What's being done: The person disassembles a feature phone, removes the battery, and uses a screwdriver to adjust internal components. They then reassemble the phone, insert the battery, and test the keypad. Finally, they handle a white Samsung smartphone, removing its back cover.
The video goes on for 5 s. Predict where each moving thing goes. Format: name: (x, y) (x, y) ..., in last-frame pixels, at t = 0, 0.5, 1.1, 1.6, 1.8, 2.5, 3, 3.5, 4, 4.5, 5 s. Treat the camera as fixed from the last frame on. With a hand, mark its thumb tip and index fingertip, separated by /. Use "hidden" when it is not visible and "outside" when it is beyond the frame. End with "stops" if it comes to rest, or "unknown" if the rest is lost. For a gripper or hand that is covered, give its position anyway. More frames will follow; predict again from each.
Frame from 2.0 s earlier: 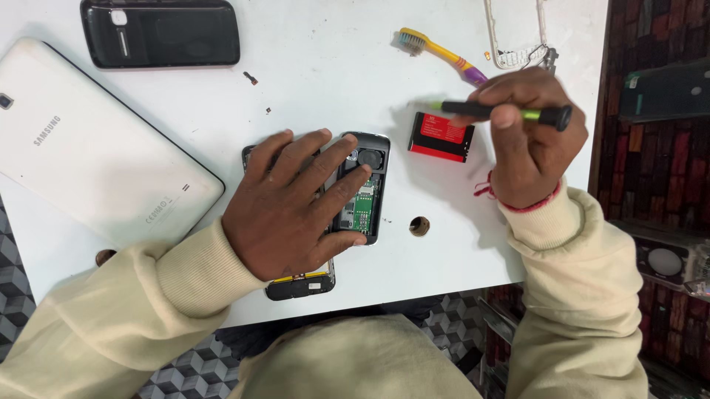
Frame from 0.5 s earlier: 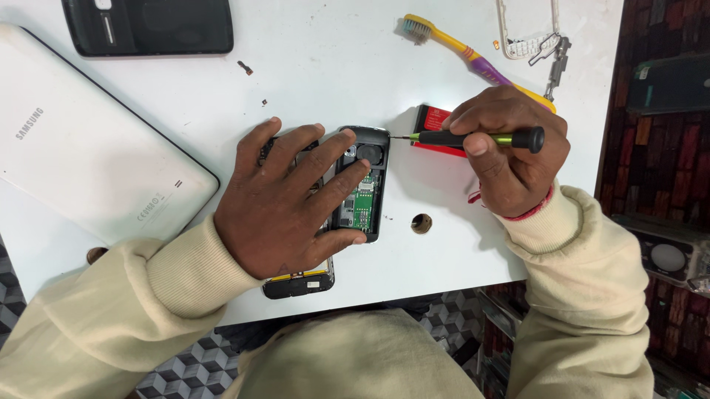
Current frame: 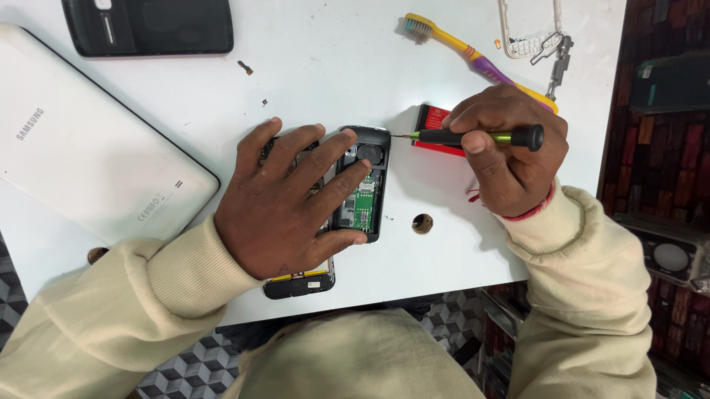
green and black screwdriver: (472, 137) (471, 139) (441, 154) (406, 138) (417, 141) (432, 120) (423, 133) (406, 142) (416, 135) (441, 128) (412, 157)
right hand: (469, 138)/(466, 129) (465, 142)/(467, 128) (423, 185)/(456, 141) (372, 157)/(403, 133) (376, 165)/(425, 118) (394, 148)/(458, 92) (410, 139)/(434, 109) (399, 145)/(417, 129) (396, 131)/(430, 117) (399, 143)/(479, 105) (407, 141)/(426, 152)

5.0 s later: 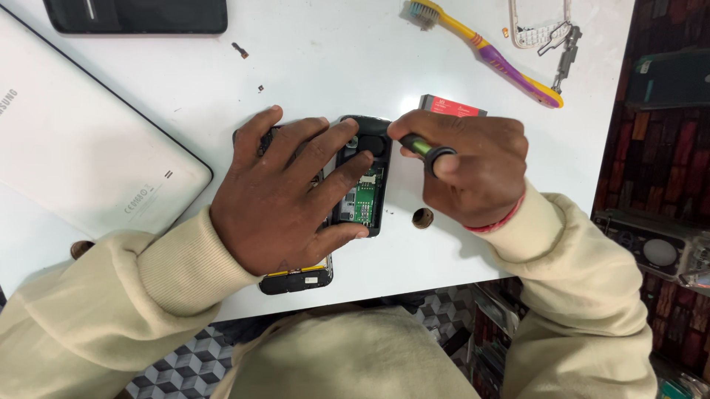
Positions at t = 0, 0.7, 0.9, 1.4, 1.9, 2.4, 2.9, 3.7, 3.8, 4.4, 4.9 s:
green and black screwdriver: (419, 146) (429, 130) (440, 125) (446, 122) (445, 119) (432, 133) (438, 124) (501, 106) (513, 51) (508, 30) (472, 90)
left hand: (364, 237)/(359, 159) (363, 238)/(362, 155) (362, 238)/(361, 156) (361, 237)/(359, 157) (362, 237)/(359, 158) (361, 238)/(360, 157) (360, 239)/(359, 157) (359, 242)/(359, 162) (360, 242)/(360, 164) (361, 244)/(363, 163) (375, 249)/(337, 126)
right hand: (411, 131)/(441, 139) (393, 134)/(461, 110) (403, 132)/(477, 106) (399, 124)/(492, 131) (422, 129)/(477, 80) (405, 131)/(464, 117) (415, 128)/(468, 107) (461, 98)/(577, 95) (479, 63)/(593, 51) (482, 40)/(580, 40) (452, 101)/(551, 67)

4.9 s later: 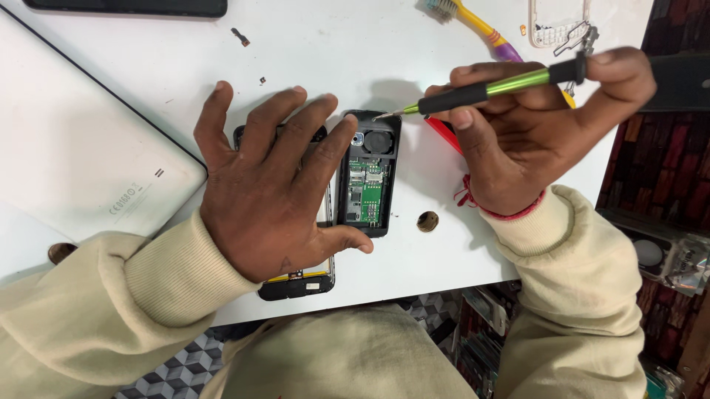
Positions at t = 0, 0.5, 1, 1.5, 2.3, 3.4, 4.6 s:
green and black screwdriver: (486, 91) (476, 81) (499, 85) (460, 165) (434, 180) (427, 231) (428, 221)
black feature phone with open back: (369, 174) (378, 176) (372, 175) (364, 168) (362, 159) stops
left hand: (378, 252)/(342, 124) (376, 252)/(354, 149) (346, 257)/(367, 164) (351, 252)/(349, 165) (350, 219)/(350, 169) (349, 216)/(346, 169) (349, 232)/(345, 168)
right hand: (463, 102)/(573, 71) (458, 94)/(551, 58) (475, 102)/(588, 50) (445, 176)/(533, 115) (431, 189)/(481, 135) (406, 232)/(447, 230) (410, 226)/(446, 212)

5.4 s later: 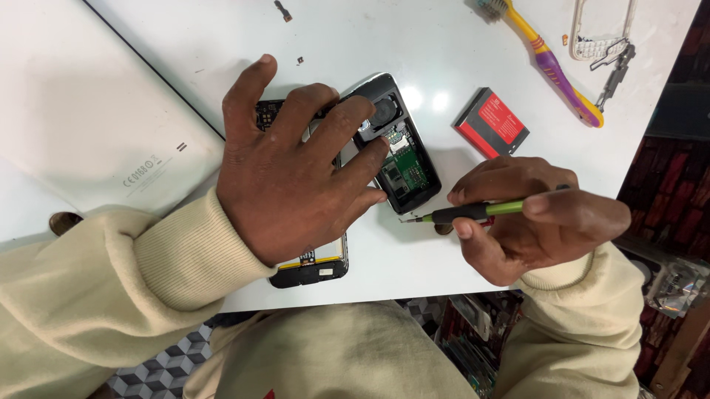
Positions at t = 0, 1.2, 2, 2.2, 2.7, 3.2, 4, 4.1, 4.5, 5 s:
green and black screwdriver: (484, 211) (479, 202) (453, 254) (451, 252) (437, 244) (430, 252) (427, 244) (428, 247) (434, 240) (443, 242)
left hand: (368, 200)/(365, 152) (368, 212)/(363, 151) (365, 193)/(358, 156) (364, 191)/(358, 155) (372, 213)/(378, 214) (375, 201)/(368, 200) (370, 200)/(373, 202) stops
right hand: (461, 208)/(534, 193) (455, 200)/(523, 183) (413, 235)/(472, 275) (404, 237)/(462, 265) (412, 236)/(467, 268) (419, 261)/(426, 251) (417, 262)/(472, 264) (427, 267)/(472, 260) (409, 268)/(469, 252) (416, 265)/(498, 261)

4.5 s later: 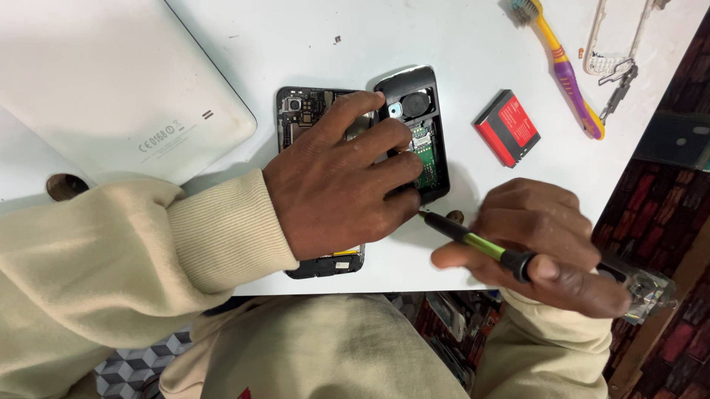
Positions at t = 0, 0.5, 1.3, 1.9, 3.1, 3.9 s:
right hand: (433, 266)/(523, 253) (439, 264)/(534, 264) (460, 258)/(449, 220) (444, 246)/(470, 242) (429, 255)/(506, 241) (418, 242)/(492, 234)

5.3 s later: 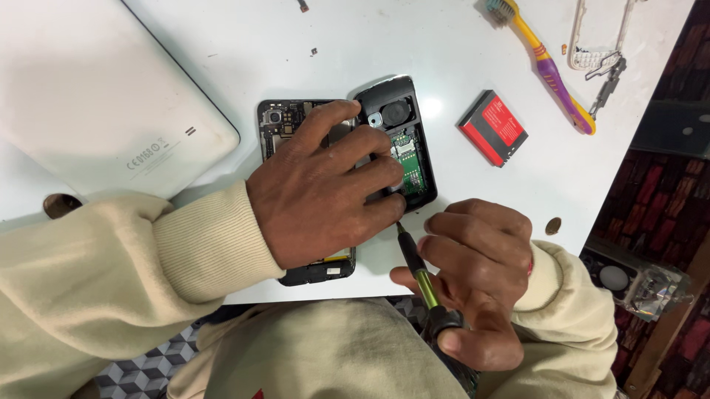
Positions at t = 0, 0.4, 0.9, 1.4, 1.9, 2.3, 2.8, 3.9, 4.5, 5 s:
green and black screwdriver: (422, 277) (417, 280) (422, 271) (436, 253) (436, 251) (430, 248) (435, 255) (504, 227) (480, 208) (504, 206)
black feature phone with open back: (397, 145) (398, 143) (398, 144) (398, 143) (398, 146) (397, 144) (398, 143) (399, 153) (391, 167) (397, 165)
left hand: (374, 206)/(383, 203) (378, 207)/(382, 203) (377, 207)/(384, 201) (377, 204)/(381, 201) (378, 208)/(382, 204) (377, 206)/(378, 202) (375, 202)/(381, 199) (370, 210)/(378, 207) (389, 187)/(357, 86) (382, 179)/(383, 101)
right hand: (377, 268)/(442, 321) (395, 247)/(441, 326) (417, 286)/(441, 319) (398, 259)/(441, 276) (399, 240)/(460, 279) (455, 273)/(415, 222) (471, 282)/(416, 232) (470, 220)/(565, 215) (462, 199)/(553, 219) (531, 216)/(518, 180)

